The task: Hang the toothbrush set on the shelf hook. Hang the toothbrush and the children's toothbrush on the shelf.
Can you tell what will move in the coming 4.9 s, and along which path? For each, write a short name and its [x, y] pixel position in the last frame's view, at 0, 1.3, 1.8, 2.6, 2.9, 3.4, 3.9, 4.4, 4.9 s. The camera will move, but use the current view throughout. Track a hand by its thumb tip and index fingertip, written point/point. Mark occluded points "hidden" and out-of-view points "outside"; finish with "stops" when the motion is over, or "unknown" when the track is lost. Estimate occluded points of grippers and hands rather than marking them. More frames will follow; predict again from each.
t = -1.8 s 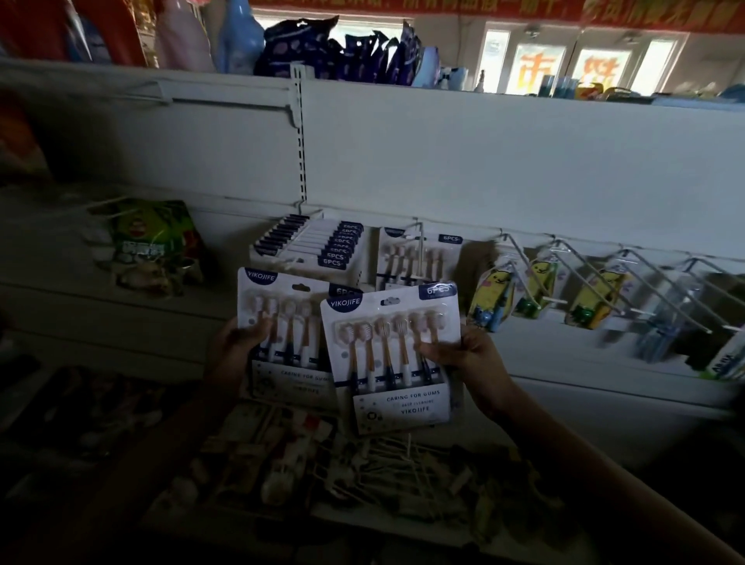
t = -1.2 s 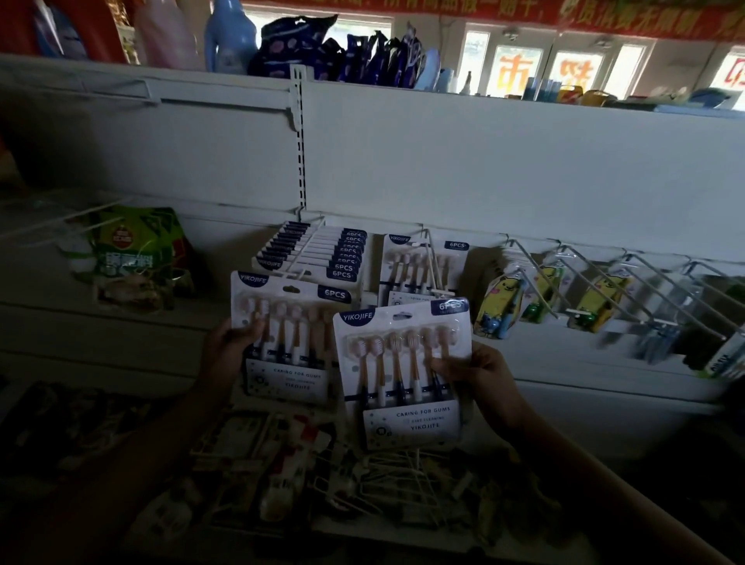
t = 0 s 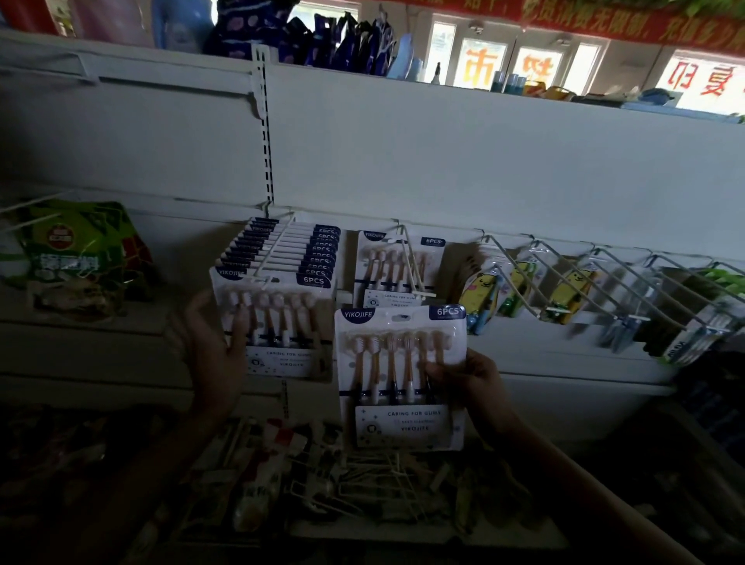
white and navy six-pack of toothbrushes: [400, 377] [400, 305] [397, 282] stops
left hand: [241, 311]/[209, 297] [374, 319]/[365, 311] unknown
right hand: [432, 367]/[424, 355] [433, 294]/[428, 298] [422, 273]/[427, 287] [444, 361]/[446, 327] [523, 406]/[515, 360] outside outside outside outside

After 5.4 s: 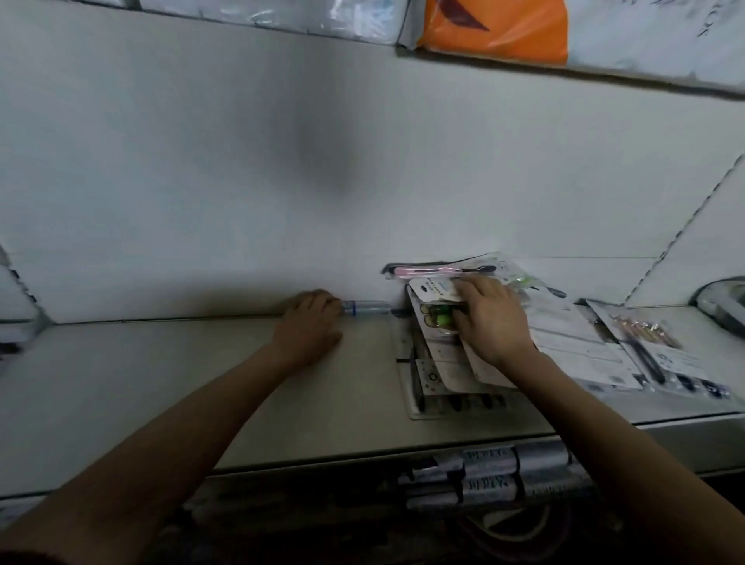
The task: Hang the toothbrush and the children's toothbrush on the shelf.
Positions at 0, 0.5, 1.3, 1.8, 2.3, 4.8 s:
blue toothbrush in clear tube: [355, 308] [339, 314] [125, 322] outside outside hidden
bear pack with yellow children's toothbrush: [495, 283] [461, 272] [201, 317] outside outside outside
left hand: [334, 333]/[335, 309] [323, 329]/[325, 314] [102, 340]/[121, 339] outside outside unknown
right hand: [462, 318]/[460, 289] [478, 275]/[467, 270] [224, 299]/[216, 308] outside outside outside

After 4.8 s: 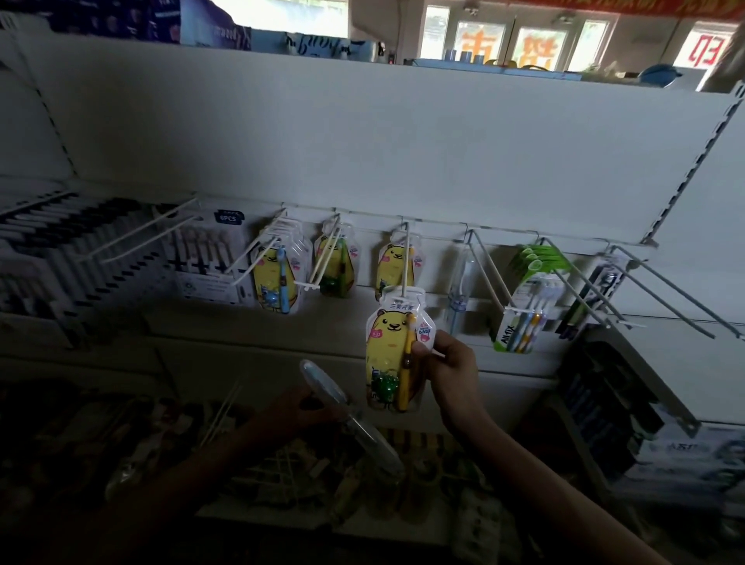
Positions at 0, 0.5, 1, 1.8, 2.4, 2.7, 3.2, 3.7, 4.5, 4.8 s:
blue toothbrush in clear tube: hidden hidden [351, 371] [464, 361] [475, 387] [474, 380] [464, 322] [457, 297] stops
bear pack with yellow children's toothbrush: [397, 352] [399, 296] [401, 279] [396, 275] stops
right hand: [419, 343]/[408, 336] [414, 289]/[409, 284] [415, 273]/[412, 274] [496, 358]/[492, 362] [493, 369]/[488, 377] [492, 358]/[486, 367] [478, 311]/[471, 309] [473, 290]/[469, 293] [574, 365]/[565, 333] [684, 399]/[676, 359]

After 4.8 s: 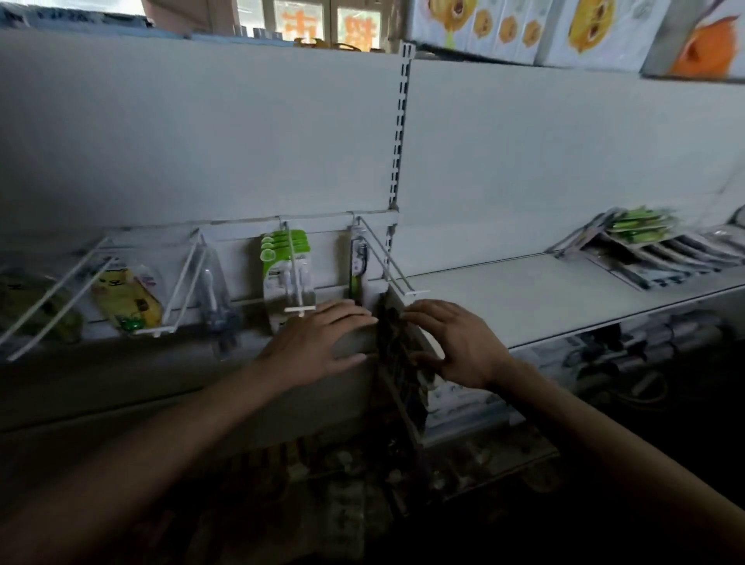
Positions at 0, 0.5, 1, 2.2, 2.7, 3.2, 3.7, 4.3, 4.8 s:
slim pink and black toothbrush pack: [582, 234] [582, 234] [582, 234] [593, 220] [580, 227] [511, 259] [454, 303] [406, 326] [387, 323]
bear pack with green children's toothbrush: [643, 214] [643, 214] [643, 214] [647, 208] [622, 221] [547, 262] [502, 292] [477, 298] [478, 306]
left hand: [366, 354]/[376, 319] [543, 318]/[540, 288] [595, 274]/[595, 252] [601, 225]/[599, 229] [592, 230]/[589, 226] [527, 253]/[522, 253] [470, 310]/[469, 305] [419, 335]/[420, 325] [400, 330]/[402, 322]
right hand: [411, 356]/[404, 319] [590, 319]/[577, 286] [644, 275]/[637, 255] [678, 195]/[674, 195] [645, 196]/[652, 180] [567, 236]/[568, 222] [521, 261]/[520, 244] [494, 266]/[493, 249] [493, 274]/[492, 256]

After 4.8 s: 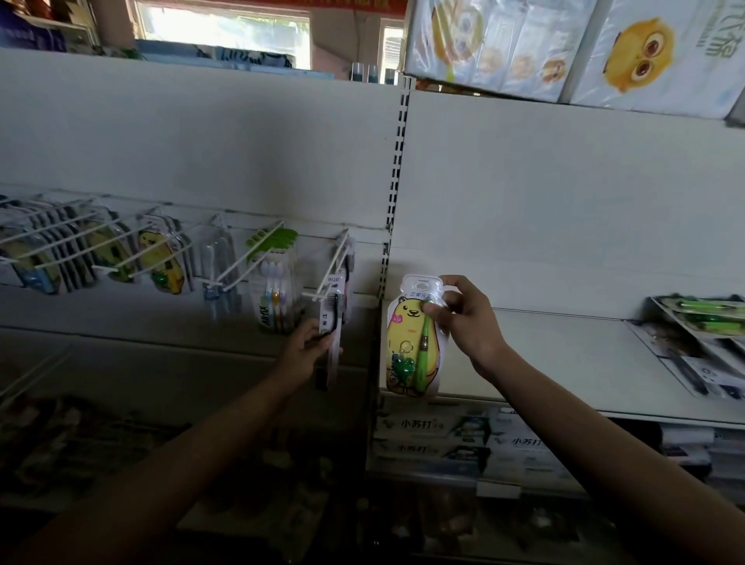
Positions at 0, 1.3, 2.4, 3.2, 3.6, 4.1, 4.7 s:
slim pink and black toothbrush pack: [329, 330] [341, 281] stops
bear pack with green children's toothbrush: [416, 338] [359, 346] [82, 346] outside outside [24, 282] [95, 253]
left hand: [329, 338]/[335, 331] [331, 304]/[325, 293] [80, 351]/[85, 340] outside outside [17, 283]/[19, 282] [90, 278]/[89, 278]
right hand: [425, 306]/[431, 289] [378, 322]/[386, 305] [96, 345]/[111, 329] outside outside [36, 271]/[41, 262] [97, 244]/[93, 239]

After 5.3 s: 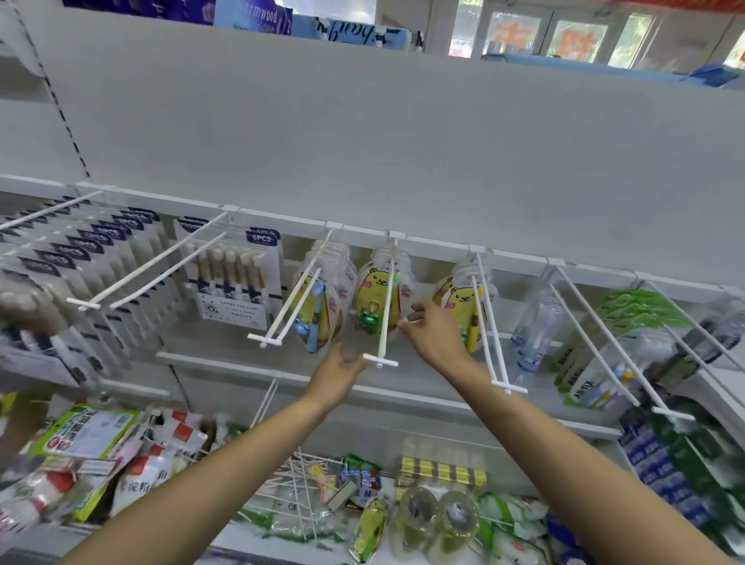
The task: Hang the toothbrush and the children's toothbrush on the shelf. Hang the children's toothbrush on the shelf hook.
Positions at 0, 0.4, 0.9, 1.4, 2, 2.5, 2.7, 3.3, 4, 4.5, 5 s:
left hand: [371, 356]/[350, 351] [389, 420]/[405, 385] [560, 504]/[577, 457] outside outside outside outside outside outside outside outside
right hand: [401, 322]/[413, 307] [447, 422]/[445, 385] [649, 545]/[642, 483] outside outside outside outside outside outside outside outside

